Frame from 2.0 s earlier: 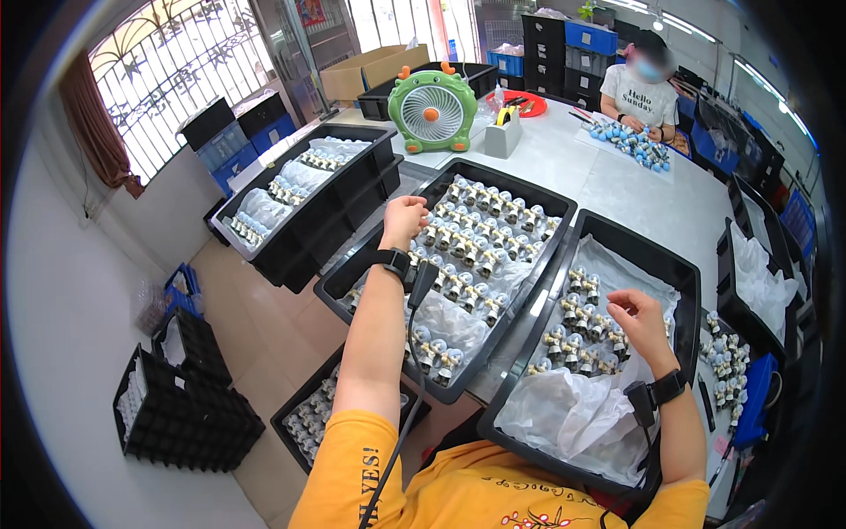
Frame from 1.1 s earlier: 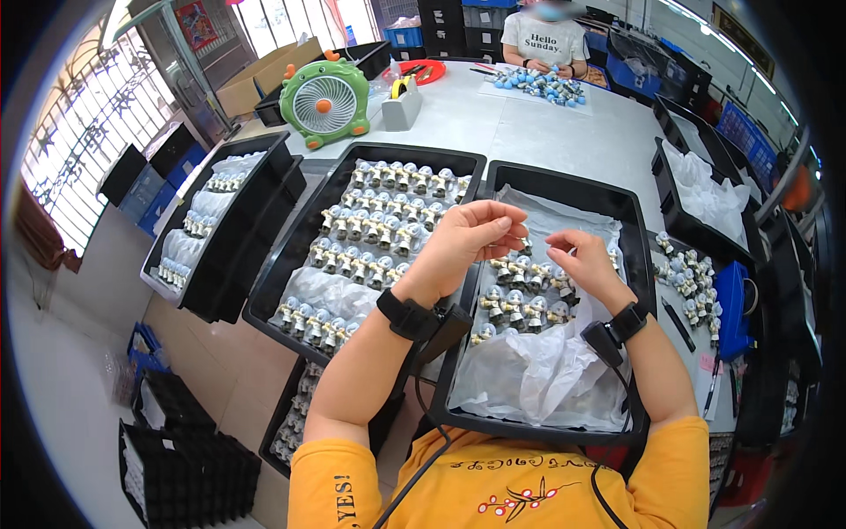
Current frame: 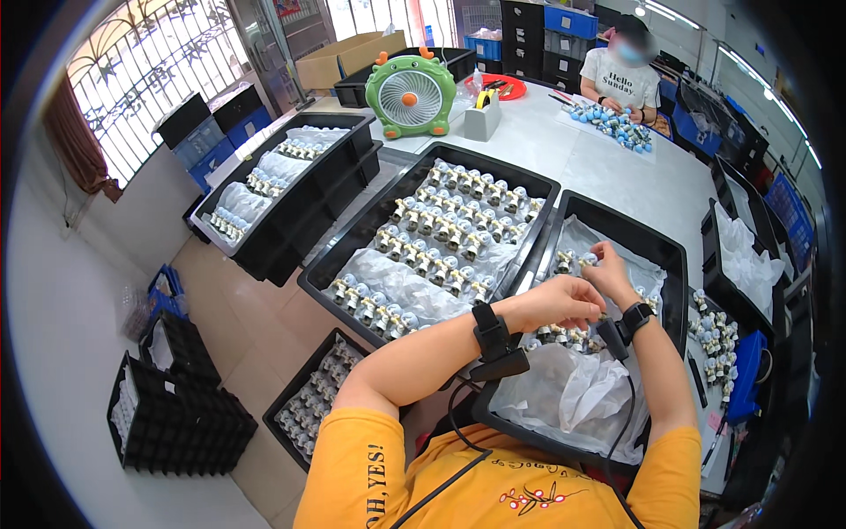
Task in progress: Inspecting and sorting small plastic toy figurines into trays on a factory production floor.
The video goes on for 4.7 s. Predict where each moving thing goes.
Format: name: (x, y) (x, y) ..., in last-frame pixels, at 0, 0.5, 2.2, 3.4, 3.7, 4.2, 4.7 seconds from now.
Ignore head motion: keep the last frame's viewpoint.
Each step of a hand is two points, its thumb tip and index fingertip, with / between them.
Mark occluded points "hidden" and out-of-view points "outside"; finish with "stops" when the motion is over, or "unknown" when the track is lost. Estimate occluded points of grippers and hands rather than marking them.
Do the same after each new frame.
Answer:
small blue-haired figurine: (588, 261) (603, 262) (613, 265) (619, 270) (622, 270) stops
left hand: (600, 309)/(602, 310) (587, 269)/(591, 253) (593, 291)/(592, 249) (590, 275)/(594, 246) (590, 270)/(592, 244) (586, 258)/(600, 263) (585, 256)/(607, 260)
right hand: (583, 269)/(594, 250) (601, 274)/(604, 243) (586, 299)/(610, 243) (587, 302)/(613, 243) (585, 303)/(615, 242) (577, 311)/(619, 245) (579, 310)/(624, 237)

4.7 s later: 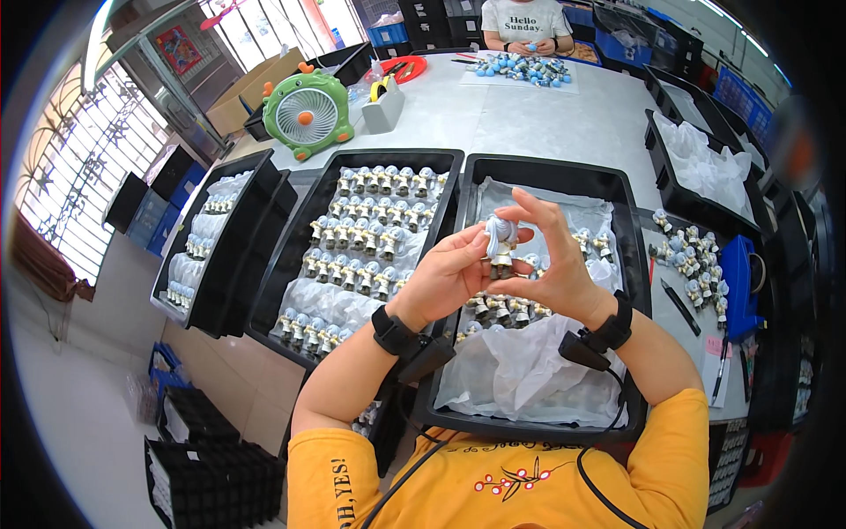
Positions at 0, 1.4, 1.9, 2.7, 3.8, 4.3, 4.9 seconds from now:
small blue-haired figurine: (501, 245) (419, 235) stops
small blue-haired figurine: (582, 242) hidden hidden hidden (514, 215) (508, 224) (505, 229)
left hand: (483, 227)/(517, 220) (427, 232)/(422, 220) (411, 236)/(401, 223) (429, 195)/(431, 185) (507, 236)/(506, 202) (497, 238)/(496, 198) (500, 242)/(501, 201)
right hand: (498, 285)/(515, 193) (526, 230)/(538, 168) (527, 232)/(533, 177) (528, 233)/(528, 209) (512, 235)/(518, 190) (510, 267)/(516, 191) (508, 265)/(510, 197)

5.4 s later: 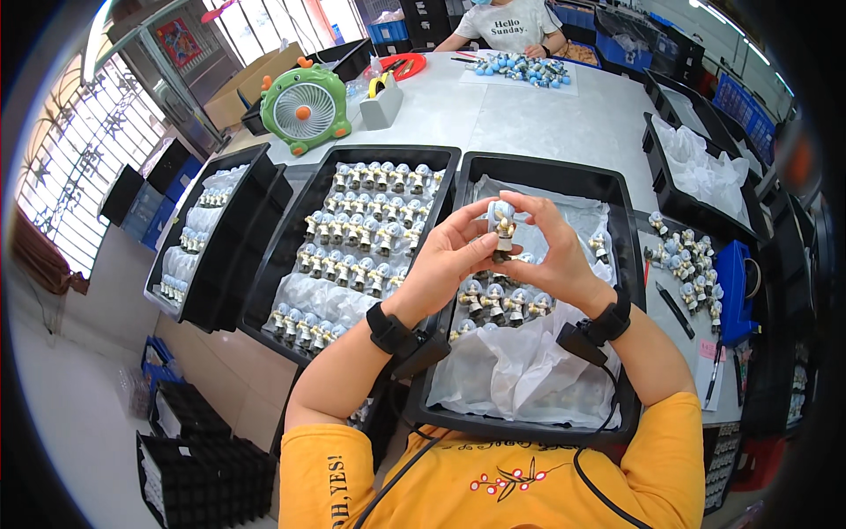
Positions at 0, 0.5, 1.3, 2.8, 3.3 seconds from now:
left hand: (494, 234)/(500, 203) (491, 230)/(495, 203) (480, 220)/(501, 196) (479, 216)/(517, 214) (505, 215)/(515, 207)

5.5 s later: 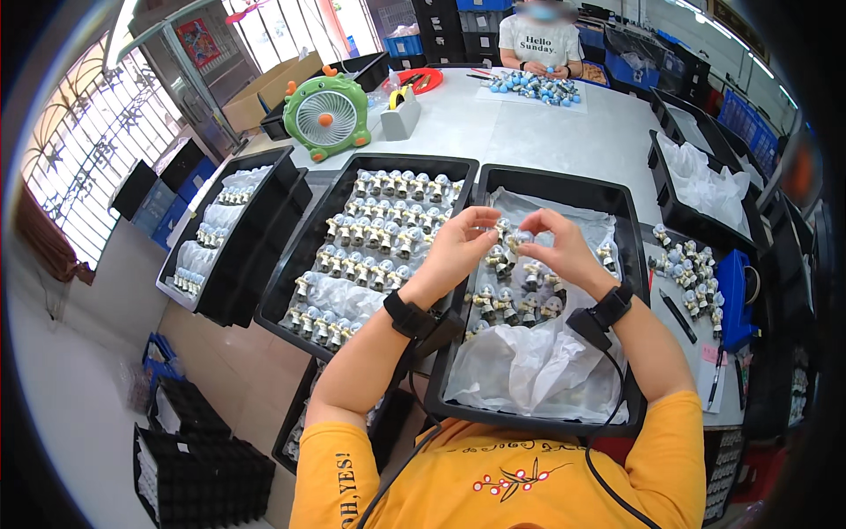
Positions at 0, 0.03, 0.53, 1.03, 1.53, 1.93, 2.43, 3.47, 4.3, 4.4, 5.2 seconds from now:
right hand: (523, 258)/(525, 235) (523, 254)/(525, 231) (529, 267)/(528, 216) (518, 281)/(528, 196) stops

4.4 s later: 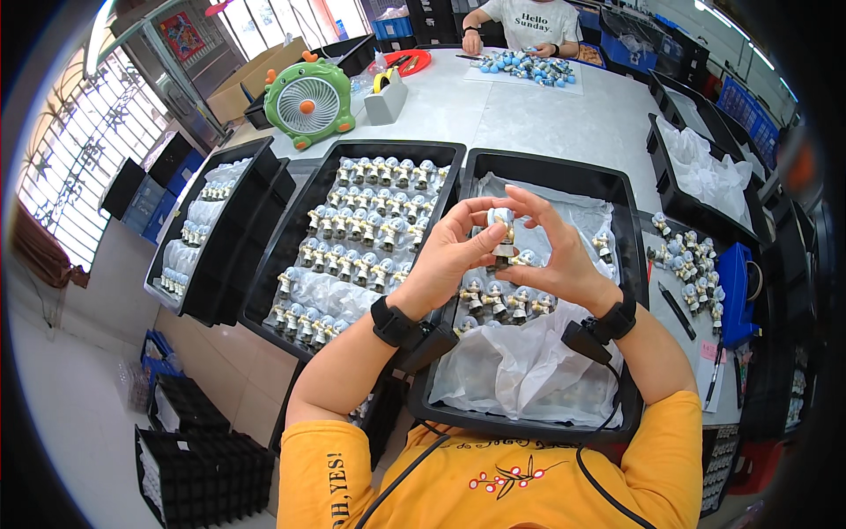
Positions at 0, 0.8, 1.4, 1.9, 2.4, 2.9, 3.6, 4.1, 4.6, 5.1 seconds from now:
small blue-haired figurine: (501, 234) (503, 235) (501, 235) (505, 236) (513, 232) (513, 231) (510, 244) (510, 244) (508, 237) (339, 242)
left hand: (498, 221)/(504, 204) (484, 212)/(500, 203) (500, 227)/(504, 205) (496, 221)/(506, 199) (492, 220)/(504, 203) (490, 220)/(503, 207) (489, 217)/(524, 223) (491, 215)/(527, 218) (497, 214)/(522, 209) (354, 245)/(343, 231)
right hand: (504, 277)/(512, 189) (504, 279)/(511, 191) (504, 277)/(509, 192) (506, 273)/(514, 192) (509, 271)/(527, 189) (506, 270)/(522, 189) (499, 279)/(508, 200) (499, 285)/(514, 195) (509, 272)/(526, 184) (523, 242)/(544, 164)

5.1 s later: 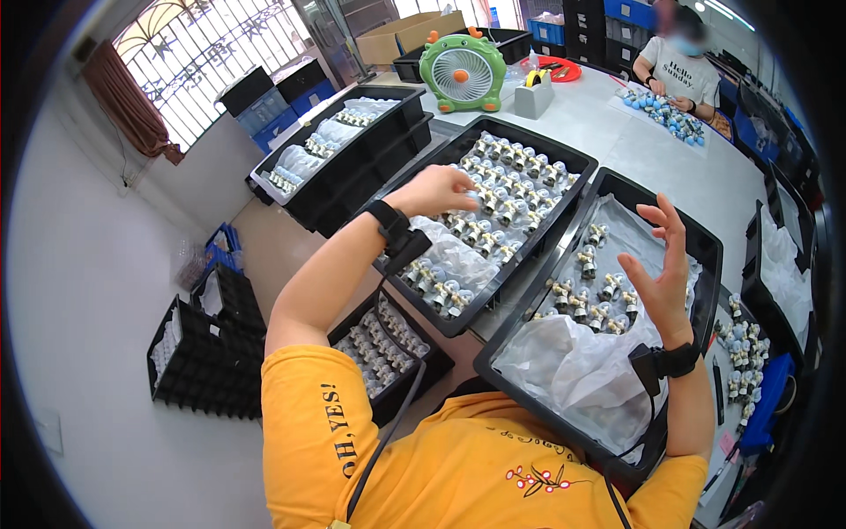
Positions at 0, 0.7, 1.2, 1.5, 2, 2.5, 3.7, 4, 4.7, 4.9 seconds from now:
small blue-haired figurine: (465, 198) (436, 212) (420, 219) (411, 224) stops
small blue-haired figurine: (612, 286) (612, 286) (608, 281) (612, 281) (622, 234) (617, 244) stops
left hand: (476, 207)/(469, 192) (414, 230)/(411, 209) (414, 226)/(413, 212) (418, 221)/(420, 208) (615, 237)/(597, 180) (602, 239)/(617, 238) (604, 252)/(618, 226) (604, 253)/(617, 224) (609, 260)/(611, 224) (609, 258)/(610, 226)
right hand: (625, 256)/(662, 196) (615, 256)/(631, 209) (601, 292)/(605, 269) (605, 293)/(610, 273) (616, 252)/(628, 218) (616, 262)/(631, 222) (591, 279)/(628, 211) stops

